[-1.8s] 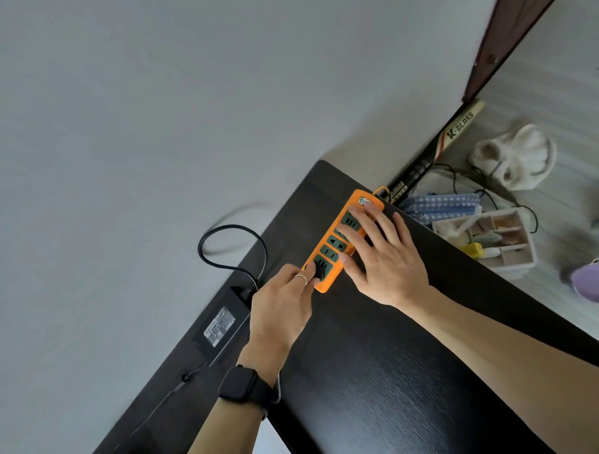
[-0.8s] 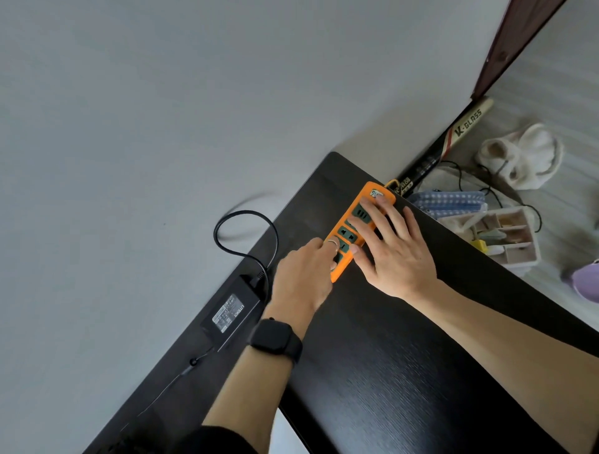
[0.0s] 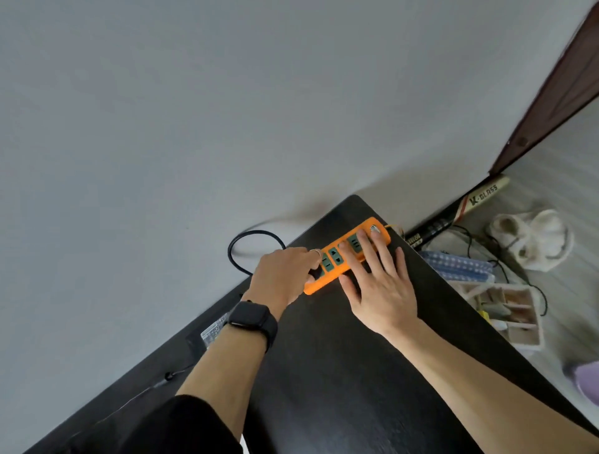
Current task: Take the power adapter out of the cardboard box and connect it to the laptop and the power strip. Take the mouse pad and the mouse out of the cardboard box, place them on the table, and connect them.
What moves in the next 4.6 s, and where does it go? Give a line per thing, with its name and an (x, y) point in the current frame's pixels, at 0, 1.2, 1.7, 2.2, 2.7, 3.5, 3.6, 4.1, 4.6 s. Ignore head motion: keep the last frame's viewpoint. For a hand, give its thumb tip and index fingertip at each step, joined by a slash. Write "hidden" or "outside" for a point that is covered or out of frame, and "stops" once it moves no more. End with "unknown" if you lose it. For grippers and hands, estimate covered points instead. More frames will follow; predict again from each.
left hand: (313, 268)/(316, 255) outside outside outside outside unknown
right hand: (345, 276)/(350, 242) (330, 432)/(343, 387) outside outside outside unknown

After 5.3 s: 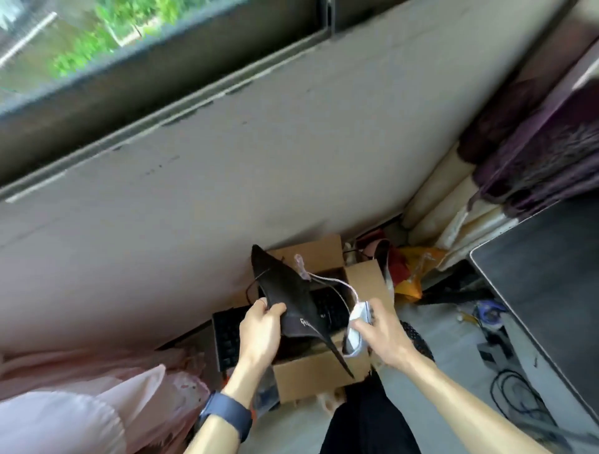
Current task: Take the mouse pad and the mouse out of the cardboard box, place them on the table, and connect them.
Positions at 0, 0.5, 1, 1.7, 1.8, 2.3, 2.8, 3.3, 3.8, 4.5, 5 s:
black and green mouse pad: (295, 301) outside hidden hidden hidden hidden outside outside outside outside outside
white wired mouse: (358, 326) outside hidden hidden hidden outside outside outside outside outside outside
right hand: (352, 321)/(360, 318) outside unknown

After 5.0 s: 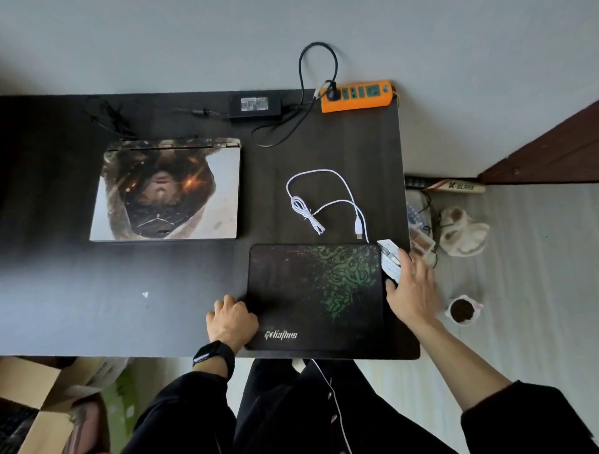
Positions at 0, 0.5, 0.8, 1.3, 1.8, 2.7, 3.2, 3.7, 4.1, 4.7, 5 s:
white wired mouse: (394, 262) (332, 304) (323, 307) stops
left hand: (246, 313)/(242, 311) (250, 313)/(243, 312) (253, 318)/(244, 315) (254, 314)/(245, 303) (287, 243)/(284, 234) (317, 213)/(311, 212) (256, 226)/(249, 226) (241, 195)/(232, 170) stops
right hand: (390, 286)/(402, 255) (321, 326)/(342, 286) (307, 329)/(331, 288) (360, 233)/(379, 234) (332, 211)/(329, 208) (316, 215)/(306, 217) (275, 222)/(272, 228) (264, 198)/(262, 204) (260, 191)/(257, 197) (259, 194)/(256, 198) (255, 190)/(253, 197)

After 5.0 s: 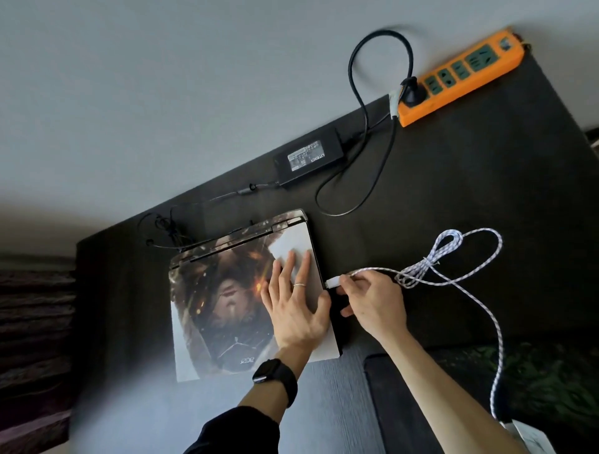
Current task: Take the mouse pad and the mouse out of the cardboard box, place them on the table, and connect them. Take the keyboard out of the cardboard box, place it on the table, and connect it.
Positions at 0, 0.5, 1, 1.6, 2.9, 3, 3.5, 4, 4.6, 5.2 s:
black and green mouse pad: (491, 398) (491, 398) (491, 398) (491, 398) (492, 395) (494, 398) (494, 395) (531, 403) stops
white wired mouse: (529, 440) (529, 440) outside (502, 420) (514, 414) (519, 426) (522, 428) (543, 429) stops
left hand: (323, 292)/(304, 254) (322, 294)/(305, 257) (411, 295)/(430, 267) (392, 350)/(418, 319) outside/(499, 447) outside outside outside outside outside
right hand: (342, 275)/(342, 288) (343, 286)/(342, 293) outside outside/(535, 432) outside outside outside outside outside outside

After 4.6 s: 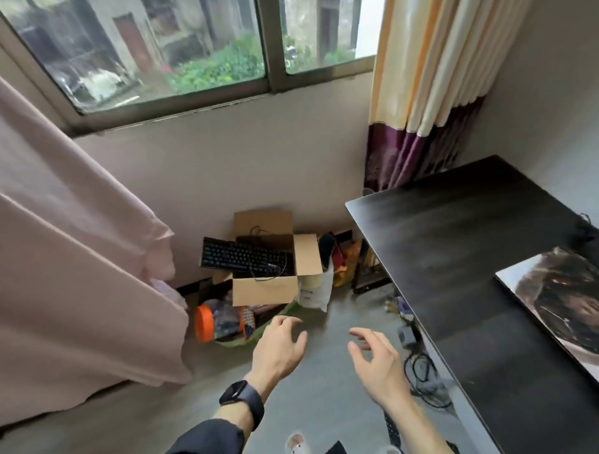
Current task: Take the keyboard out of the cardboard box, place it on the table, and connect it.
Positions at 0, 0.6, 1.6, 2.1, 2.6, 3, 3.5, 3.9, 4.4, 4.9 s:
black wired keyboard: (245, 257) (245, 257) (243, 261) (234, 248) (236, 169) (348, 168) (460, 311) (478, 364) (479, 367) (474, 360)
left hand: (305, 330)/(301, 320) (217, 264)/(216, 262) (210, 251)/(204, 256) (213, 229)/(206, 233) (198, 138)/(195, 143) (277, 134)/(280, 139) (404, 237)/(404, 242) (446, 278)/(434, 281) (441, 279)/(435, 274) (441, 273)/(437, 266)
right hand: (351, 345)/(347, 334) (266, 264)/(271, 259) (213, 251)/(242, 253) (241, 238)/(243, 241) (293, 199)/(289, 204) (389, 202)/(380, 200) (519, 372)/(514, 378) (541, 436)/(534, 446) (537, 418)/(529, 431) (524, 411)/(513, 420)

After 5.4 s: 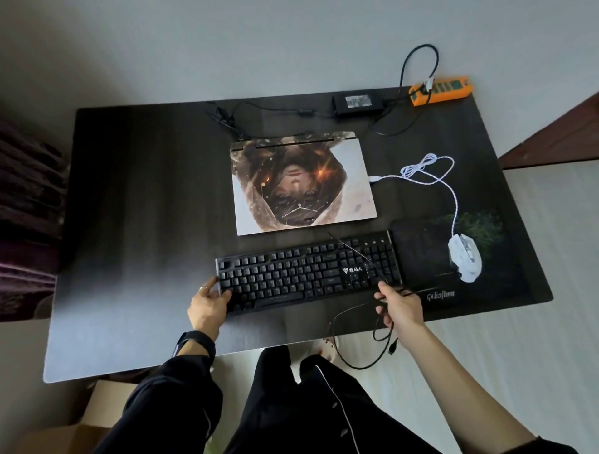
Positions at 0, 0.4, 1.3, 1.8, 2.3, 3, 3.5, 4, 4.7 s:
black wired keyboard: (308, 271) (314, 268) (324, 272) stops
left hand: (228, 290)/(217, 279) (239, 295)/(228, 275) (156, 255)/(166, 266) (121, 134)/(132, 140) (223, 266)/(235, 259) (51, 124)/(59, 120) (161, 152)/(172, 152) (171, 187)/(183, 191) (186, 194)/(189, 189)
right hand: (380, 283)/(377, 297) (381, 296)/(379, 305) (277, 274)/(272, 286) (243, 287)/(263, 287) (223, 272)/(227, 275) (228, 237)/(230, 240) (213, 218)/(215, 216) (183, 180)/(180, 171) (217, 203)/(215, 198)

